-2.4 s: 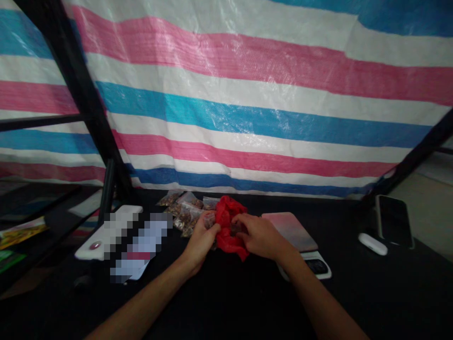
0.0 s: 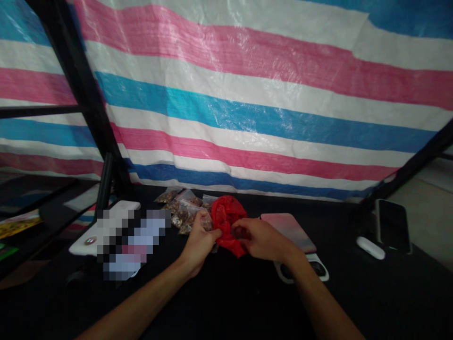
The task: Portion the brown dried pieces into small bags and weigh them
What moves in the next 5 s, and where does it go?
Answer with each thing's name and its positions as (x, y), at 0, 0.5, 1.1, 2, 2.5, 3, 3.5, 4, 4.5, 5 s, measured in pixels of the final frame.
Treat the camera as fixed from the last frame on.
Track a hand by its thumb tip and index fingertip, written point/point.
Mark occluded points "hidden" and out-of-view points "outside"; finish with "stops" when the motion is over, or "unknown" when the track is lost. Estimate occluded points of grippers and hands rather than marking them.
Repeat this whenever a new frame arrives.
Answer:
red plastic bag of dried pieces: (227, 223) (233, 230) (230, 231) (230, 231) (225, 223) (226, 231) (224, 233) (220, 241) stops
small clear scoop cup: (239, 231) (239, 211) (231, 209) (234, 222) (237, 226) (232, 222) (235, 224) (235, 214) (227, 211) (231, 226)
small clear zip bag: (207, 224) (213, 222) (216, 225) (208, 221) (204, 219) (209, 221) (208, 222) (211, 220) (217, 222) (206, 217)
left hand: (224, 230)/(214, 216) (220, 235)/(218, 221) (222, 231)/(221, 223) (218, 230)/(214, 219) (215, 226)/(212, 217) (217, 231)/(214, 220) (218, 232)/(216, 220) (217, 231)/(217, 220) (224, 227)/(223, 220) (217, 217)/(210, 208)
right hand: (243, 240)/(230, 235) (244, 215)/(234, 207) (240, 214)/(225, 203) (243, 227)/(229, 220) (242, 233)/(230, 224) (241, 226)/(227, 217) (240, 229)/(227, 220) (240, 220)/(230, 210) (238, 217)/(221, 207) (235, 226)/(223, 215)

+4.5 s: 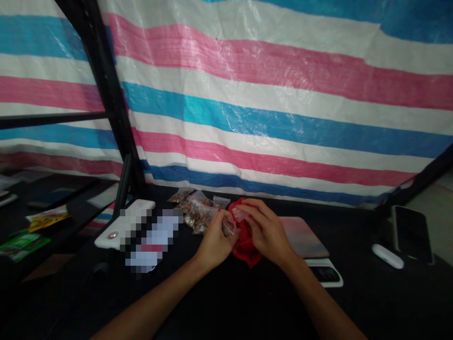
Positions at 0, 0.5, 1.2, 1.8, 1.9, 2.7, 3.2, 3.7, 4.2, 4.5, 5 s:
small clear scoop cup: (239, 214) (243, 229) hidden hidden hidden (250, 233) stops
small clear zip bag: (229, 225) (219, 220) (228, 218) (234, 217) (231, 218) (276, 211) (301, 233) (303, 235) (299, 229) (298, 228) (266, 224)
left hand: (235, 230)/(234, 223) (229, 219)/(222, 211) (232, 224)/(233, 215) (245, 230)/(240, 210) (244, 230)/(240, 213) (242, 232)/(244, 225) (232, 234)/(240, 234) (229, 234)/(235, 241) (228, 226)/(230, 238) stops
right hand: (249, 221)/(234, 210) (246, 229)/(234, 218) (236, 222)/(233, 223) (244, 212)/(247, 204) (245, 212)/(248, 202) (279, 199)/(275, 199) (297, 217)/(285, 210) (306, 215)/(292, 206) (294, 238)/(288, 214) (296, 239)/(290, 218) (260, 229)/(252, 212)

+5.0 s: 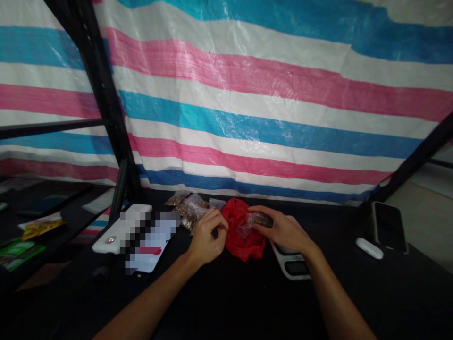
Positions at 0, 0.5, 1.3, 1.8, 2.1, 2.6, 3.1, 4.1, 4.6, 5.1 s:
small clear zip bag: (259, 221) (251, 223) (286, 228) (286, 228) (286, 228) (287, 226) (248, 221) (232, 229) (235, 230) (219, 215)
left hand: (222, 225)/(226, 235) (221, 226)/(226, 235) (221, 227)/(226, 237) (222, 225)/(226, 235) (222, 225)/(226, 235) (221, 224)/(225, 233) (239, 231)/(237, 212) (235, 218)/(234, 222) (235, 219)/(238, 222) (211, 203)/(216, 205)
right hand: (255, 226)/(246, 211) (248, 225)/(239, 210) (298, 224)/(279, 204) (292, 231)/(275, 211) (292, 231)/(275, 212) (284, 232)/(273, 213) (245, 218)/(249, 204) (236, 219)/(241, 214) (236, 220)/(241, 217) (239, 226)/(238, 213)

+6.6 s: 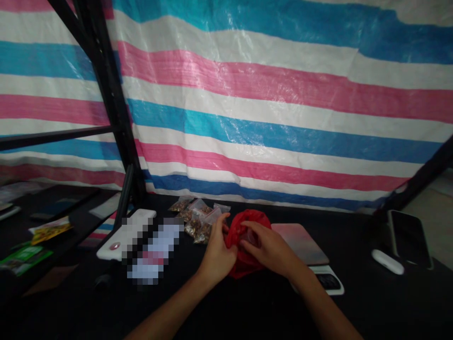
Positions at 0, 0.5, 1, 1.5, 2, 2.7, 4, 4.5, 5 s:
red plastic bag of dried pieces: (246, 244) (243, 247) (256, 249) (249, 256) (248, 244) (249, 262) (260, 275) (250, 279) (249, 280)
small clear scoop cup: (249, 237) (254, 228) (269, 226) (255, 236) (261, 230) (251, 256) (259, 232) stops
left hand: (232, 247)/(230, 216) (223, 233)/(221, 213) (218, 243)/(232, 222) (226, 247)/(236, 225) (223, 248)/(239, 226) (230, 257)/(242, 248) (235, 251)/(240, 251) (223, 248)/(237, 242) (214, 220)/(215, 220)
right hand: (244, 243)/(237, 225) (255, 232)/(245, 222) (267, 225)/(263, 218) (254, 239)/(247, 234) (257, 232)/(252, 224) (248, 271)/(243, 261) (259, 238)/(257, 234) (264, 263)/(239, 259) (265, 268)/(239, 260)

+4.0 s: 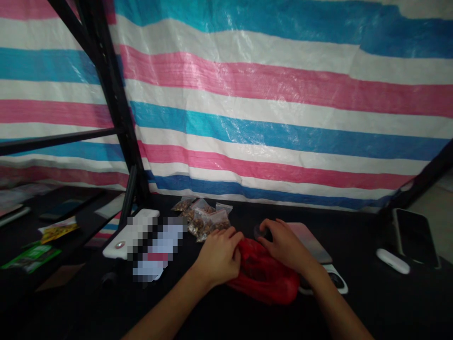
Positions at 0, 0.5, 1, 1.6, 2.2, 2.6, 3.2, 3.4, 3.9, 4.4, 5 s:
red plastic bag of dried pieces: (262, 273) (251, 276) (250, 277) (250, 280) (258, 286) stops
small clear zip bag: hidden hidden (207, 222) (207, 219) (239, 235) (244, 234) (242, 232) (241, 233) (244, 240) (243, 232) (247, 244)
left hand: (237, 249)/(242, 250) (225, 247)/(239, 241) (216, 219)/(218, 219) (215, 214)/(216, 216) (235, 224)/(237, 226) (238, 221)/(235, 234) (247, 234)/(243, 245) (247, 232)/(244, 244) (243, 235)/(242, 247) (236, 236)/(232, 242) (230, 243)/(235, 246)
right hand: (261, 237)/(259, 233) (266, 261)/(241, 258) (268, 266)/(241, 259) (270, 259)/(247, 265) (249, 230)/(244, 230) (247, 230)/(245, 233) (243, 236)/(241, 237) (243, 238)/(242, 237) (247, 236)/(244, 239) (251, 228)/(250, 230) (253, 232)/(249, 227)

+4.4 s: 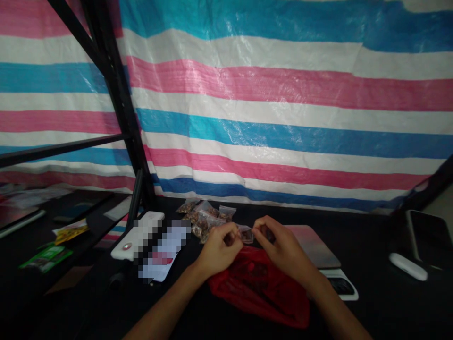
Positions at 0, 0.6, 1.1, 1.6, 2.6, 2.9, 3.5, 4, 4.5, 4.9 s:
small clear zip bag: (246, 235) (249, 246) (249, 253) (253, 260) (242, 225) (242, 229) stops
small clear zip bag: hidden hidden (210, 227) (210, 227) (210, 227) (215, 227) (230, 228) (245, 240) (249, 241) (247, 246)
left hand: (240, 239)/(236, 244) (234, 246)/(238, 248) (259, 267)/(257, 251) (259, 293)/(261, 266) (240, 228)/(240, 228) (220, 224)/(211, 219) (232, 226)/(238, 226) (247, 240)/(249, 242) (249, 234)/(246, 246) (246, 237)/(244, 247)
right hand: (255, 231)/(254, 232) (256, 235)/(253, 229) (255, 249)/(255, 244) (257, 252)/(258, 249) (266, 220)/(263, 219) (265, 221)/(261, 220) (255, 226)/(250, 225) (249, 235)/(247, 241) (247, 240)/(249, 248) (248, 243)/(248, 251)

